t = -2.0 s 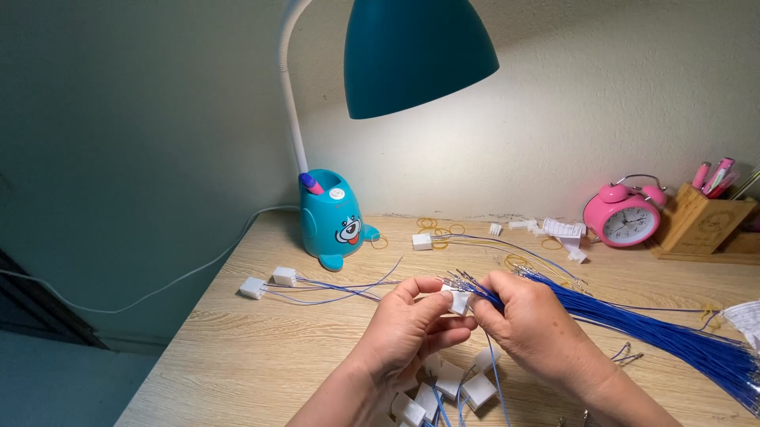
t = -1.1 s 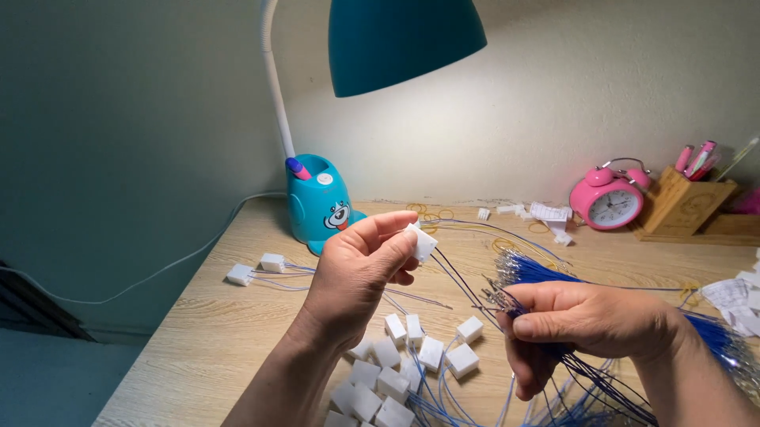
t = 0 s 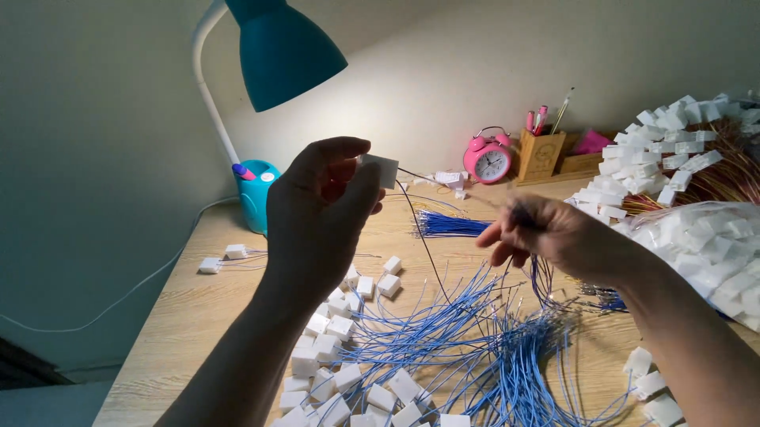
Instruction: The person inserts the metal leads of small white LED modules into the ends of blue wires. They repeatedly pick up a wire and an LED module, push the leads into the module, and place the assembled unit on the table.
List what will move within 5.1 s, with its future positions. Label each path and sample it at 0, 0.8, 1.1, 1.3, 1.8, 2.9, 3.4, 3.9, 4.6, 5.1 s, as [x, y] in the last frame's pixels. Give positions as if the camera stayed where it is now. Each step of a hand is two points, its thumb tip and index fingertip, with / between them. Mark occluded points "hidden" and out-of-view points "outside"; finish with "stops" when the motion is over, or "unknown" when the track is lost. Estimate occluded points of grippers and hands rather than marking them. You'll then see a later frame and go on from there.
white connector module with blue leads: [380, 171] [445, 105] [439, 171] [384, 206] [429, 196] [405, 170] [319, 206] hidden hidden [272, 283]
small bunch of dark blue wires: [520, 215] [473, 234] [467, 244] [478, 216] [496, 208] [461, 165] [358, 198] [326, 228] [317, 204] [352, 153]
left hand: [375, 169]/[367, 148] [441, 102]/[440, 77] [443, 171]/[438, 149] [433, 248]/[390, 218] [455, 309]/[452, 309] [350, 166]/[403, 185] [217, 176]/[218, 172] [225, 243]/[226, 240] [219, 258]/[217, 250] [246, 239]/[221, 232]
right hand: [510, 236]/[510, 240] [469, 259]/[447, 254] [451, 266]/[447, 272] [463, 229]/[459, 231] [473, 218]/[469, 222] [440, 194]/[442, 217] [367, 212]/[374, 219] [335, 230]/[339, 232] [313, 209]/[321, 221] [345, 156]/[356, 179]

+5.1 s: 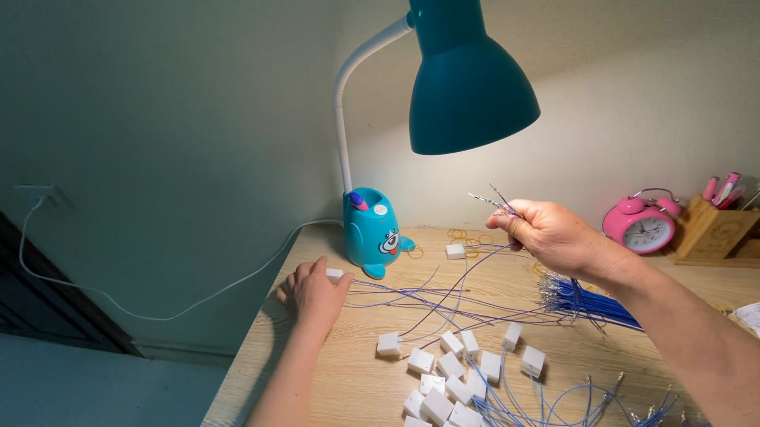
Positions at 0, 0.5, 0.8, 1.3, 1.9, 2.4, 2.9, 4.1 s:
white connector module with blue leads: [388, 344] [378, 351] [332, 279] [326, 284] stops
white connector module with blue leads: [532, 362] [532, 362] [532, 362] [532, 362] [532, 362] [532, 362] [534, 370] [521, 298]
small bunch of dark blue wires: [505, 208] [471, 247] [472, 228] [470, 218] [646, 281] outside hidden [579, 284]
left hand: [350, 274]/[323, 259] [383, 366]/[379, 343] [329, 289]/[334, 272] [378, 331]/[385, 316] [405, 304]/[400, 308] [720, 379]/[714, 326] [532, 372]/[538, 370] [517, 289]/[521, 283]
right hand: [495, 210]/[504, 238] [468, 255]/[481, 270] [466, 234]/[485, 252] [481, 218]/[468, 207] [662, 300]/[642, 256] outside/[725, 341] outside [563, 296]/[577, 317]

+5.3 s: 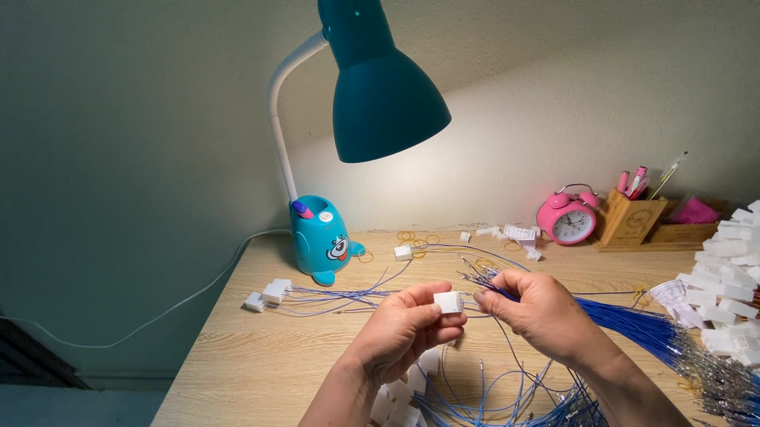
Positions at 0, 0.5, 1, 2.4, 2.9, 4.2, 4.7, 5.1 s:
left hand: [446, 306]/[450, 289] [435, 285]/[444, 289] [452, 313]/[458, 294] [442, 299]/[444, 281] [450, 307]/[454, 290] stops

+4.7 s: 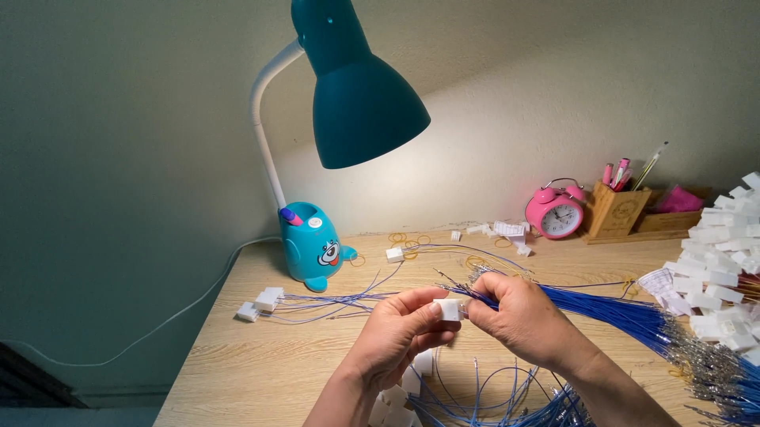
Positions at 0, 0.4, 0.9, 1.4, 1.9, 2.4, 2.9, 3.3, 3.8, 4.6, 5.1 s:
white connector module with blue leads: [448, 310] [447, 311] [448, 312] [453, 301] [451, 306] [447, 308] [435, 315] stops
small bunch of dark blue wires: [477, 295] [476, 295] [472, 291] [481, 280] [481, 288] [477, 289] [464, 298] [465, 302] stops
left hand: [442, 306]/[448, 297] [441, 307]/[447, 297] [443, 309]/[450, 299] [327, 239]/[256, 219] [334, 232]/[275, 216] [337, 252]/[299, 223] [432, 313]/[436, 301] stops
right hand: [466, 306]/[477, 317] [465, 305]/[478, 318] [460, 298]/[478, 311] [471, 289]/[489, 304] [468, 295]/[485, 308] [464, 296]/[481, 309] [452, 310]/[468, 318] [456, 310]/[466, 322] stops

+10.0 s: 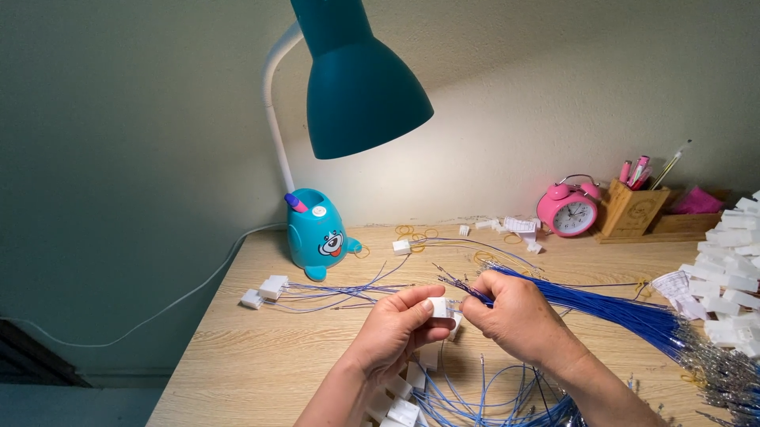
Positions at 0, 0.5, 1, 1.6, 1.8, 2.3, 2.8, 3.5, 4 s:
white connector module with blue leads: [441, 307] [445, 310] [444, 309] [443, 309] [442, 310] [437, 306] [434, 303] [259, 275] hidden
small bunch of dark blue wires: [474, 293] [468, 296] [466, 295] [465, 297] [467, 296] [464, 287] [462, 289] [430, 275] [459, 264]
left hand: [434, 304]/[444, 291] [441, 306]/[449, 297] [439, 304]/[448, 294] [439, 305]/[450, 295] [439, 304]/[450, 294] [435, 301]/[444, 287] [432, 298]/[440, 286] [260, 271]/[268, 265] [282, 268]/[275, 250]
right hand: [466, 303]/[476, 313] [462, 306]/[476, 318] [459, 303]/[475, 314] [459, 304]/[474, 318] [458, 304]/[472, 316] [458, 301]/[465, 309] [456, 301]/[465, 309] [423, 288]/[429, 298] [455, 278]/[453, 278]

